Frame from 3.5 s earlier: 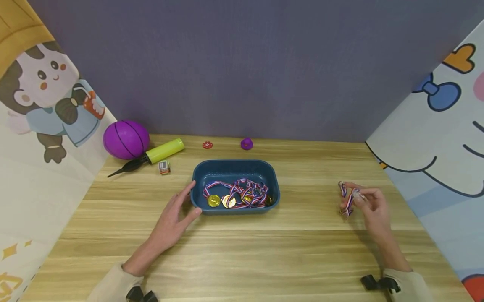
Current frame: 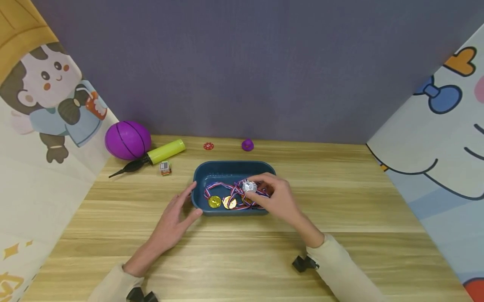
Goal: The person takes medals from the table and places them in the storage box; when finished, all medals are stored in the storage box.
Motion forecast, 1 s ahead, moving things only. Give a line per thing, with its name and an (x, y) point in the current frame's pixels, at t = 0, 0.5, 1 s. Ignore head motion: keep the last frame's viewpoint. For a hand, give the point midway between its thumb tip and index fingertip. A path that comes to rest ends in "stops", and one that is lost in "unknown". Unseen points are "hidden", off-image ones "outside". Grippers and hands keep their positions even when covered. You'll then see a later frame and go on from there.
silver medal with striped ribbon: (250, 187) (243, 193) (242, 197)
right hand: (248, 189) (242, 195) (241, 198)

